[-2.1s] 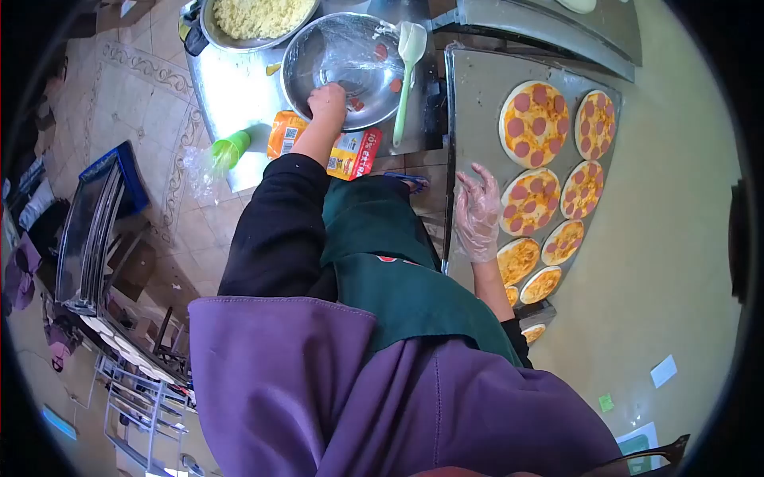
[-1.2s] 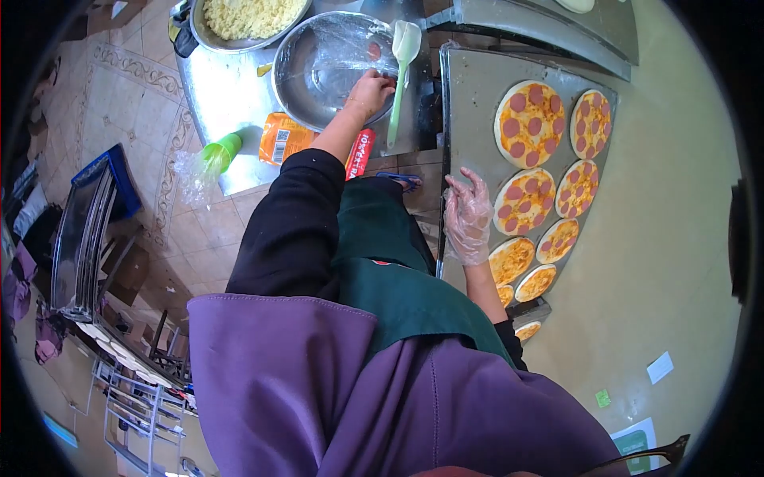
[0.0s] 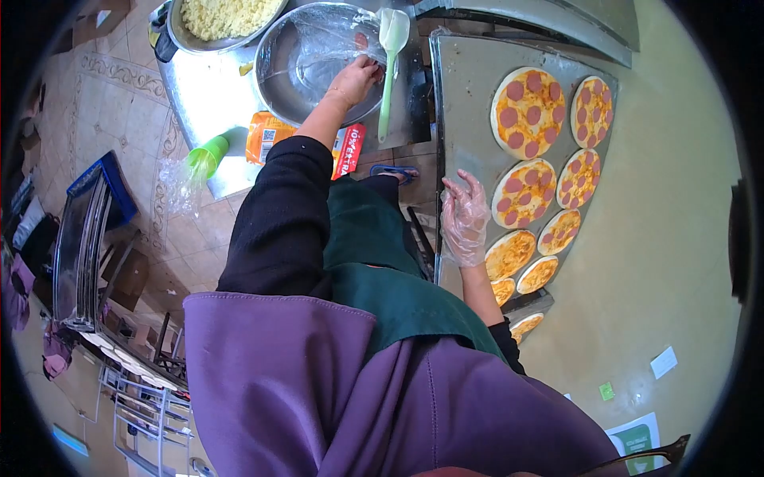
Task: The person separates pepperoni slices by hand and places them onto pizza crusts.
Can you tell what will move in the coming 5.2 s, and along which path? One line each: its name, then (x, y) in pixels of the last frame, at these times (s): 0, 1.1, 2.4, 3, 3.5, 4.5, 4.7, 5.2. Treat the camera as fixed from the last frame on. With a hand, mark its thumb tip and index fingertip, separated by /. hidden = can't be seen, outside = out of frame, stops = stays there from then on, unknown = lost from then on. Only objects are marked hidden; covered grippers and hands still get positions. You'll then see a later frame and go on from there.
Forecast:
pepperoni slice: (378, 73) (377, 95) (545, 244) (552, 261) (550, 265) stops
left hand: (374, 79)/(379, 68) (371, 101)/(375, 99) (543, 247)/(555, 227) (551, 265)/(558, 249) (552, 266)/(557, 255) (552, 270)/(556, 259) stops
right hand: (452, 195)/(447, 180) (444, 159)/(443, 137) (556, 256)/(559, 250) (561, 272)/(562, 267) (557, 277)/(559, 270) (552, 275)/(547, 271) stops

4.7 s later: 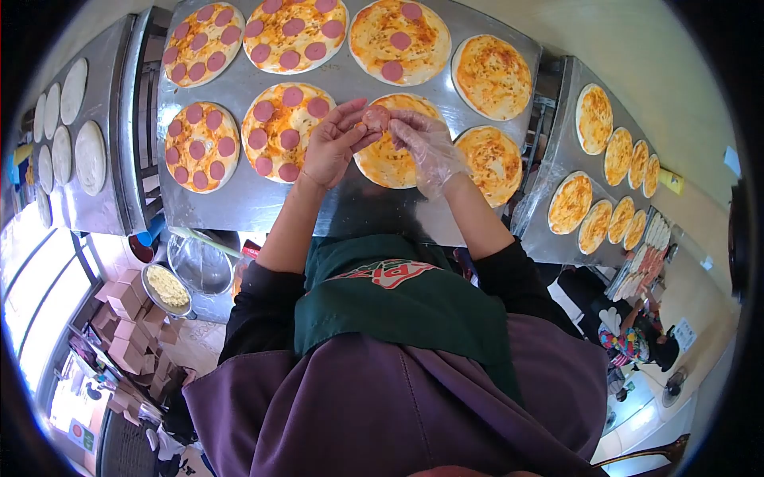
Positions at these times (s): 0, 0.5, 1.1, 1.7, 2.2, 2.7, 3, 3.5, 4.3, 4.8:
pepperoni slice: (376, 119) (383, 118) (493, 91) (506, 82) (500, 79) stops
clear plastic bag of pepperoni: hidden hidden hidden hidden hidden hidden hidden (166, 304) (187, 266) (196, 252)
left hand: (362, 127)/(363, 102) (374, 124)/(376, 103) (388, 121)/(387, 102) (392, 130)/(394, 112) (397, 133)/(401, 114) (397, 135)/(399, 116) (424, 194)/(402, 143) (270, 244)/(249, 240) (183, 250)/(180, 244) (193, 238)/(189, 232)
right hand: (392, 119)/(388, 120) (392, 120)/(390, 122) (497, 92)/(491, 96) (522, 98)/(519, 90) (507, 102)/(502, 89) (507, 83)/(497, 78) (428, 95)/(415, 87) (232, 161)/(237, 145) (186, 270)/(180, 272) (202, 281)/(195, 283)

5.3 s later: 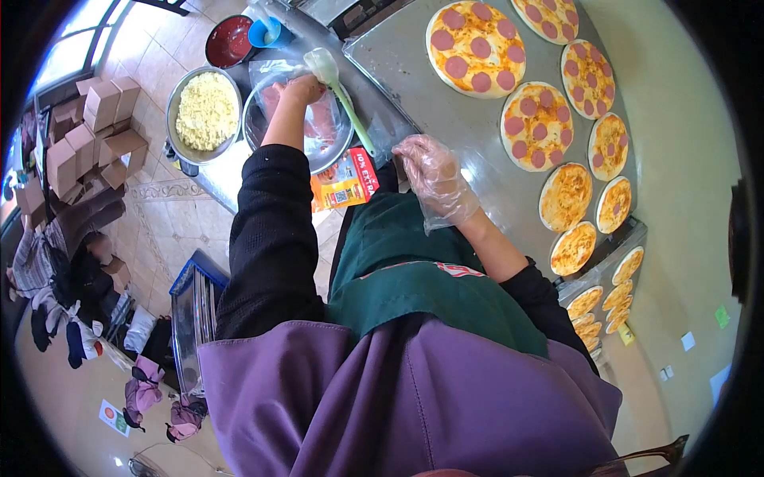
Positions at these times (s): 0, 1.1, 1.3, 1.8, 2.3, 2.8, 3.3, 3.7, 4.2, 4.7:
long stack of pepperoni slices: (271, 100) (274, 96) (273, 96) (286, 105) (285, 121) (405, 166) (522, 204) (537, 218) (520, 204) (529, 208)
small stack of pepperoni slices: hidden hidden hidden hidden hidden hidden hidden hidden (537, 189) (566, 207)
clear plastic bag of pepperoni: (308, 105) (306, 111) (306, 109) (293, 116) stops
left hand: (323, 89)/(320, 81) (317, 107)/(316, 106) (309, 108)/(312, 107) (290, 94)/(293, 91) (249, 125)/(260, 117) (384, 157)/(388, 155) (519, 186)/(516, 185) (531, 194)/(532, 197) (540, 190)/(540, 186) (562, 214)/(570, 203)
right hand: (409, 157)/(402, 151) (401, 163)/(393, 157) (400, 162)/(392, 158) (387, 163)/(380, 158) (318, 127)/(324, 88) (434, 182)/(425, 163) (540, 226)/(531, 208) (552, 234)/(541, 218) (518, 215)/(526, 203) (580, 233)/(590, 224)

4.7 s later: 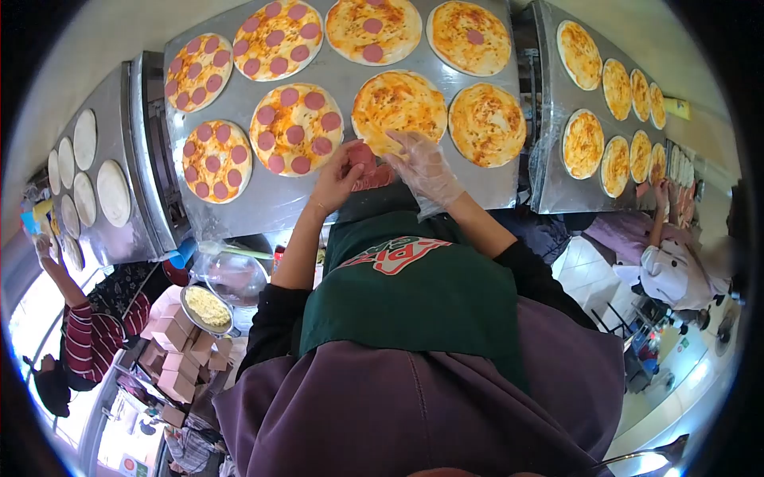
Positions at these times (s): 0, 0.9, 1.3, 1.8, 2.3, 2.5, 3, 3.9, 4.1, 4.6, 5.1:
small stack of pepperoni slices: (359, 155) (348, 93) (338, 90) (348, 66) (358, 65) (360, 66) (361, 58) (340, 63) (344, 58) (356, 56) (359, 64)
pepperoni slice: hidden (358, 64) (340, 24) stops
pepperoni slice: hidden hidden hidden hidden hidden hidden hidden hidden hidden (365, 52) (398, 9)
left hand: (361, 166)/(362, 144) (348, 89)/(343, 80) (337, 88)/(335, 76) (331, 62)/(341, 60) (357, 63)/(350, 52) (360, 66)/(354, 55) (350, 54)/(354, 51) (336, 63)/(330, 56) (343, 60)/(333, 56) (362, 66)/(346, 53) (359, 67)/(348, 59)
right hand: (390, 157)/(391, 133) (365, 61)/(361, 57) (342, 16)/(340, 15) (350, 53)/(347, 46) (398, 28)/(400, 27) (414, 20)/(416, 17) (365, 49)/(360, 39) (341, 20)/(337, 17) (348, 53)/(341, 44) (365, 49)/(364, 41) (400, 6)/(403, 4)

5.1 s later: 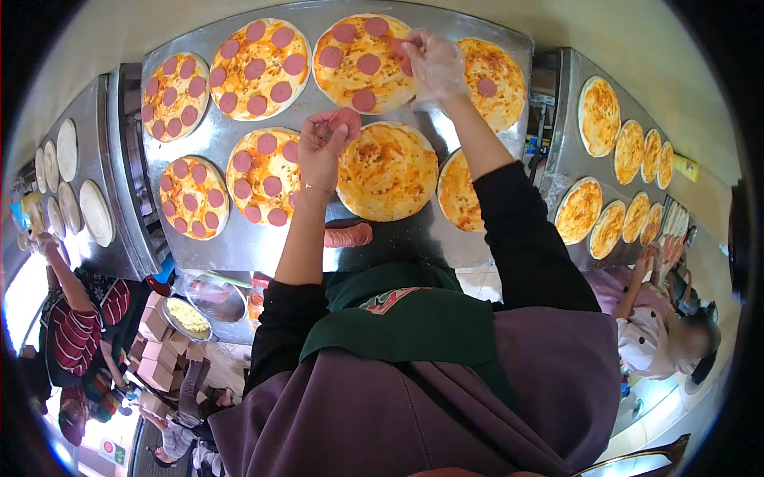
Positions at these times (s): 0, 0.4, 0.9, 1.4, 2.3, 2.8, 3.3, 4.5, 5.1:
small stack of pepperoni slices: (344, 123) (345, 121) (318, 131) (311, 143) (341, 144) (366, 142) (436, 124) (432, 84) (451, 93)
pepperoni slice: hidden hidden (333, 109) (337, 86) stops
pepperoni slice: hidden hidden hidden hidden hidden hidden (447, 119) (492, 60) (498, 53)
left hand: (343, 127)/(332, 114) (348, 129)/(334, 113) (314, 133)/(309, 120) (308, 145)/(303, 132) (340, 146)/(334, 128) (360, 144)/(358, 133) (422, 111)/(436, 113) (433, 81)/(434, 70) (448, 90)/(448, 80)
right hand: (404, 46)/(408, 43) (375, 67)/(376, 55) (335, 114)/(334, 109) (339, 83)/(342, 76) (391, 104)/(392, 98) (389, 122)/(388, 109) (451, 121)/(450, 114) (500, 58)/(501, 53) (483, 74)/(483, 64)

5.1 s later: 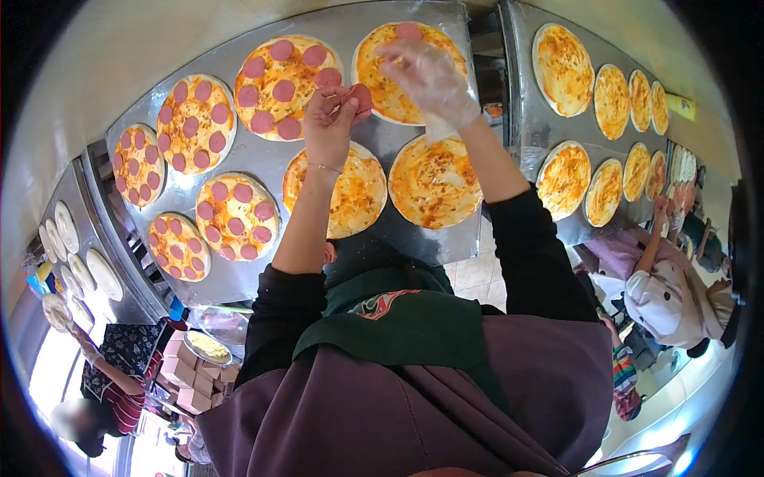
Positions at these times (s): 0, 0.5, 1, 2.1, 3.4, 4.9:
long stack of pepperoni slices: (328, 252) (328, 252) (328, 252) (328, 252) (347, 265) (305, 279)
small stack of pepperoni slices: (357, 100) (373, 106) (380, 118) hidden hidden hidden
pepperoni slice: hidden (391, 119) (422, 110) hidden (420, 111) (420, 111)
small stack of pepperoni slices: hidden hidden hidden hidden (307, 275) (390, 173)
left hand: (353, 98)/(350, 88) (364, 106)/(368, 98) (376, 120)/(375, 108) (277, 254)/(275, 244) (311, 278)/(307, 265) (376, 174)/(371, 152)
right hand: (387, 66)/(386, 54) (403, 121)/(402, 115) (429, 114)/(434, 102) (367, 94)/(373, 81) (344, 283)/(339, 269) (416, 166)/(415, 164)

